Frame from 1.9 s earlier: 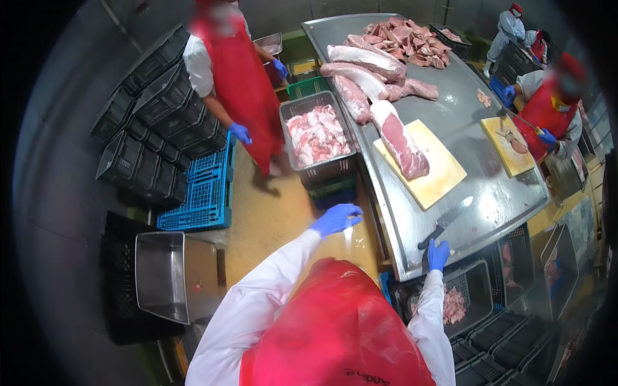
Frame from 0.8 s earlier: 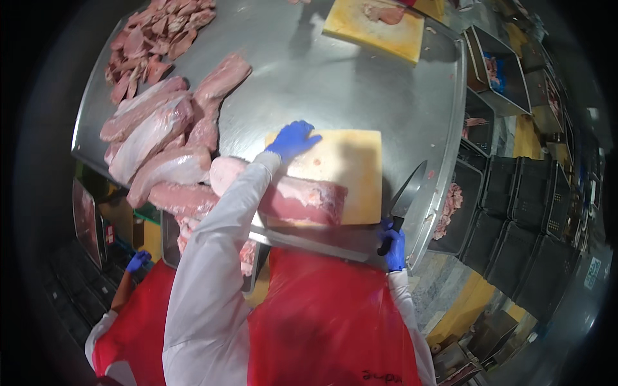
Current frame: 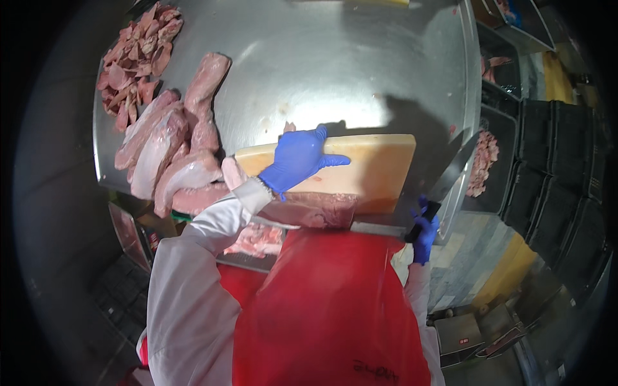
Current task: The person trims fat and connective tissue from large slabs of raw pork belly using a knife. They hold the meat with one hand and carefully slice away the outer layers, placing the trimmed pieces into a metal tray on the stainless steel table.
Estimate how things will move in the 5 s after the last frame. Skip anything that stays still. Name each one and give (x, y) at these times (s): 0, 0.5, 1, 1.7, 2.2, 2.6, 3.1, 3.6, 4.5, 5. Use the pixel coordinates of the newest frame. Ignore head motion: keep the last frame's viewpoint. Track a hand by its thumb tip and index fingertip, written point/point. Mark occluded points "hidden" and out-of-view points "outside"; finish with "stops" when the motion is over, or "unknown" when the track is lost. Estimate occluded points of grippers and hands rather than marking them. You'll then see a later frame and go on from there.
large black-handled knife: (442, 187) (447, 197) (439, 218) (444, 208) (400, 202) (407, 199) (380, 172) (388, 205) (390, 190) (408, 186)
yellowish cutting board: (330, 174) (163, 92) (147, 128) (106, 136) stops
long slab of raw pork: (295, 207) (295, 207) (295, 207) (286, 186) (350, 185) (345, 184) (338, 181) (333, 188) (350, 188) (351, 179)
left hand: (348, 163)/(325, 137) (89, 145)/(93, 150) (133, 157)/(137, 156) (258, 149)/(232, 134) (285, 171)/(256, 155) (282, 189)/(258, 173) (280, 195)/(265, 176) (280, 183)/(274, 174) (354, 160)/(357, 152) (336, 165)/(339, 158)
right hand: (417, 220)/(424, 200) (429, 217)/(434, 197) (418, 235)/(427, 220) (434, 218)/(435, 212) (404, 219)/(409, 199) (415, 214)/(415, 193) (391, 189)/(391, 168) (405, 217)/(404, 196) (399, 209)/(401, 188) (422, 212)/(420, 190)

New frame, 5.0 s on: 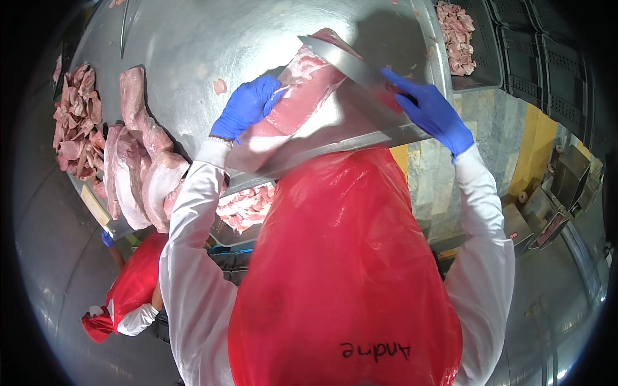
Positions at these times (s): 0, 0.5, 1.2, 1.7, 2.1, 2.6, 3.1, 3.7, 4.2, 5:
large black-handled knife: (361, 72) (352, 92) (344, 100) (324, 94) (302, 102) (254, 130) (353, 100) (392, 95) (406, 133) (370, 83)
long slab of raw pork: (295, 98) (298, 102) (291, 111) (281, 110) (271, 120) (262, 122) (262, 122) (276, 106) (272, 116) (267, 107)
strip of pork fat: hidden hidden (279, 79) (293, 57) (306, 66) (229, 188) (205, 243) hidden hidden hidden
left hand: (278, 94)/(278, 86) (279, 94)/(280, 84) (276, 83)/(279, 74) (293, 59)/(289, 56) (308, 72)/(308, 73) (212, 109)/(221, 93) (216, 241)/(215, 238) (271, 128)/(245, 102) (240, 147)/(248, 128) (268, 64)/(269, 65)
right hand: (400, 98)/(385, 73) (380, 108)/(365, 82) (360, 107)/(343, 83) (338, 95)/(316, 76) (313, 107)/(299, 92) (277, 134)/(270, 124) (369, 123)/(366, 93) (411, 121)/(409, 107) (418, 160)/(417, 149) (394, 101)/(388, 80)

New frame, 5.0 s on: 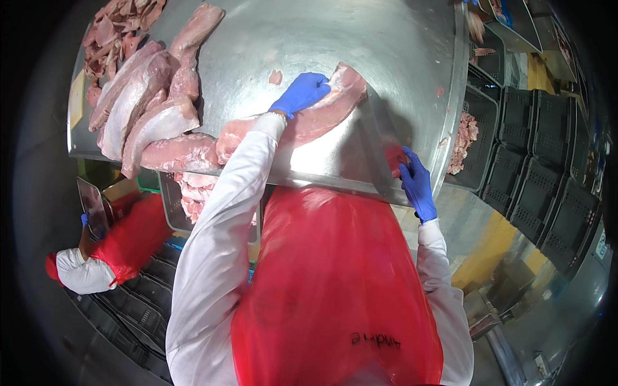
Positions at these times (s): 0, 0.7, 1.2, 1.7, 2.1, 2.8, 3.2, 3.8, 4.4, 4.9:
large black-handled knife: (390, 145) (398, 117) (365, 102) (343, 101) (321, 107) (369, 123) (361, 97) (364, 108) (365, 136) (414, 130)
long slab of raw pork: (301, 120) (286, 130) (289, 125) (301, 125) (292, 122) (292, 122) (292, 122) (290, 131) (290, 149) (300, 141)
small scrap of pork fat: hidden hidden (335, 93) (322, 88) (309, 72) hidden hidden hidden hidden hidden
left hand: (327, 87)/(324, 88) (333, 113)/(332, 108) (328, 111)/(324, 103) (322, 103)/(320, 97) (297, 63)/(296, 56) (230, 212)/(228, 214) (230, 202)/(228, 200) (234, 144)/(218, 134) (256, 162)/(244, 142) (323, 123)/(314, 108)
right hand: (402, 167)/(404, 150) (418, 133)/(408, 111) (394, 118)/(381, 101) (371, 116)/(360, 100) (343, 123)/(338, 108) (385, 151)/(386, 128) (387, 110)/(376, 91) (383, 111)/(368, 99) (377, 135)/(365, 125) (435, 161)/(427, 129)

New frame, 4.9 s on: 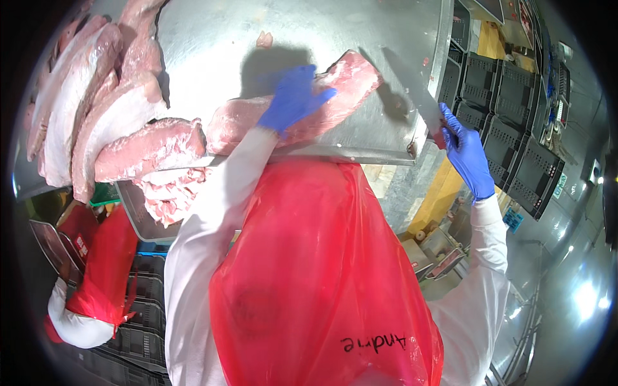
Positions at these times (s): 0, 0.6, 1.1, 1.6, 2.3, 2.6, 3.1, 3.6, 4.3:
large black-handled knife: (427, 104) (378, 131) (364, 125) (337, 110) (257, 112) (345, 101) (344, 102) (383, 137) (397, 155)
long slab of raw pork: (297, 111) (303, 98) (294, 113) (295, 112) (282, 97) stops
thin pink pork trimming: hidden (321, 61) (360, 95) (380, 103) (380, 108) hidden (56, 251) hidden hidden
left hand: (326, 91)/(311, 75) (335, 70)/(320, 80) (365, 107)/(344, 96) (389, 116)/(363, 107) (418, 88)/(391, 79) unknown
right hand: (445, 132)/(441, 105) (395, 155)/(392, 134) (375, 132)/(368, 115) (343, 126)/(336, 112) (284, 128)/(274, 113) (362, 122)/(354, 102) (368, 127)/(363, 105) (386, 153)/(391, 133) (397, 167)/(403, 149)

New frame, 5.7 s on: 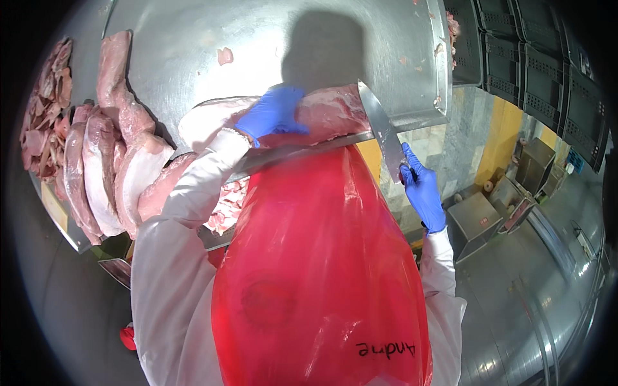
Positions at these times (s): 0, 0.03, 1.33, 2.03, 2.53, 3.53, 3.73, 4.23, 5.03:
large black-handled knife: (389, 143) (390, 142) (357, 129) (361, 144) (369, 152) (373, 156) (364, 140) (349, 122) (366, 144)
long slab of raw pork: (280, 120) (281, 119) (280, 117) (283, 114) (288, 115) (299, 117) (292, 122) (281, 127) (286, 126)
small pink pork trimming: hidden hidden hidden hidden hidden (320, 82) (335, 82) (342, 98) (90, 238)
left hand: (305, 127)/(301, 99) (304, 132)/(301, 103) (224, 139)/(201, 124) (230, 144)/(208, 128) (233, 150)/(212, 133) (327, 92)/(313, 87) (333, 95)/(326, 86) (332, 96)/(341, 94) (96, 208)/(94, 195)
right hand: (404, 171)/(404, 146) (406, 172)/(406, 146) (371, 142)/(368, 118) (371, 149)/(365, 128) (376, 155)/(367, 135) (387, 170)/(383, 147) (378, 147)/(372, 123) (368, 127)/(356, 108) (383, 163)/(376, 139)

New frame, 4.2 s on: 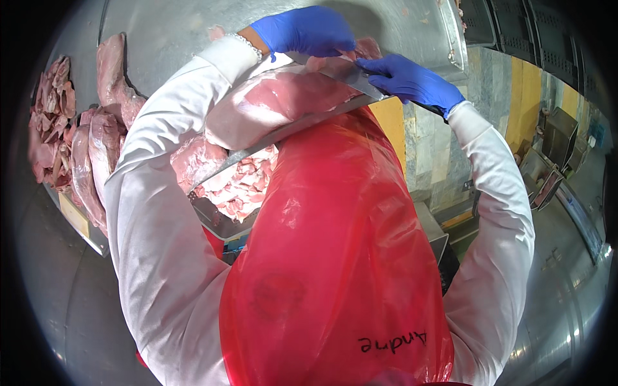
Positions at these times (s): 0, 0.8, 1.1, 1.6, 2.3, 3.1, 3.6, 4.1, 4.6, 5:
large black-handled knife: (357, 77) (380, 100) (373, 94) (371, 97) (365, 107) (416, 53) (433, 74) (402, 79) (414, 93) (394, 84)
long slab of raw pork: (288, 96) (293, 94) (293, 94) (293, 94) (291, 101) (327, 77) (325, 77) (332, 69) (337, 74) (333, 76)
small pink pork trimming: (346, 54) (95, 228) (220, 225) hidden hidden hidden hidden hidden hidden hidden
left hand: (335, 54)/(344, 50) (100, 198)/(98, 186) (213, 225)/(212, 222) (221, 174)/(218, 164) (234, 134)/(216, 125) (263, 124)/(250, 132) (317, 45)/(308, 41) (301, 44)/(296, 46) (315, 57)/(326, 50) (322, 44)/(321, 45)
right hand: (379, 80)/(363, 63) (403, 117)/(391, 94) (392, 104)/(380, 81) (385, 103)/(368, 83) (381, 112)/(366, 94) (437, 75)/(430, 46) (442, 97)/(439, 88) (420, 94)/(417, 85) (430, 120)/(429, 105) (416, 96)/(410, 84)

